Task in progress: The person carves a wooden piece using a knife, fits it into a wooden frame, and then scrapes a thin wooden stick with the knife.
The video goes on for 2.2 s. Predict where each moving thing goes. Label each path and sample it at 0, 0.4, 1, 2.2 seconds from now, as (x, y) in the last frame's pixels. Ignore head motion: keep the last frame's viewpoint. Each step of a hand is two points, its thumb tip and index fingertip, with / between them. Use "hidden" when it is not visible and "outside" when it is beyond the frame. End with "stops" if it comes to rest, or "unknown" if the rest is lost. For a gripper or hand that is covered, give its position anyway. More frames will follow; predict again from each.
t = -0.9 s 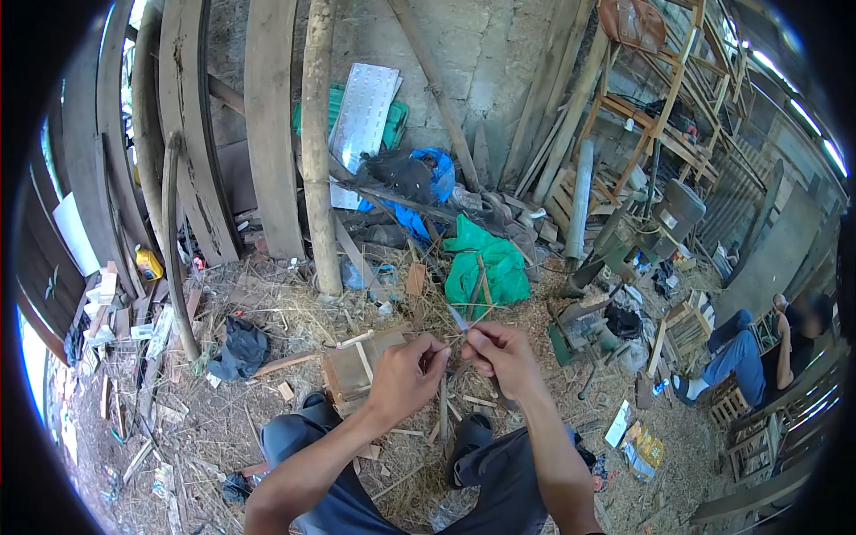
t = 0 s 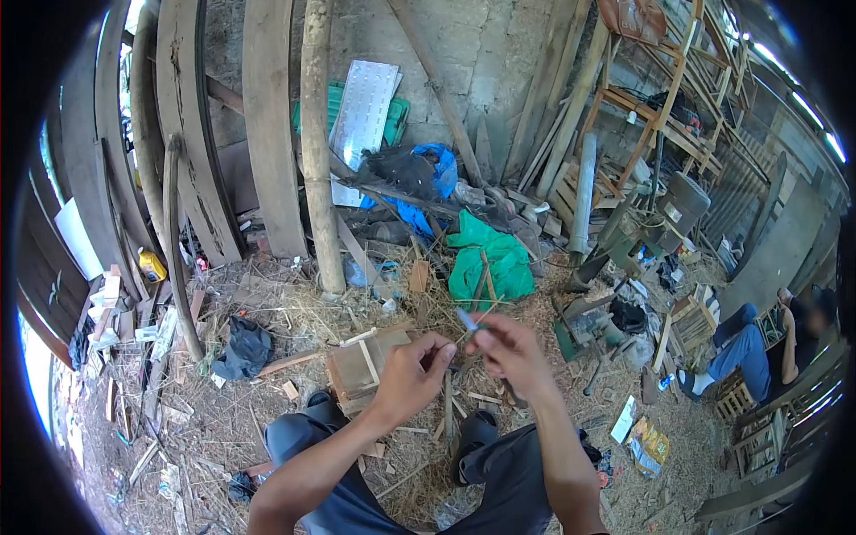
knife with dark handle: (487, 353) (485, 355) (538, 336) (539, 337)
right hand: (482, 332)/(470, 321) (480, 338)/(469, 343) (538, 300)/(527, 300) (539, 305)/(527, 301)

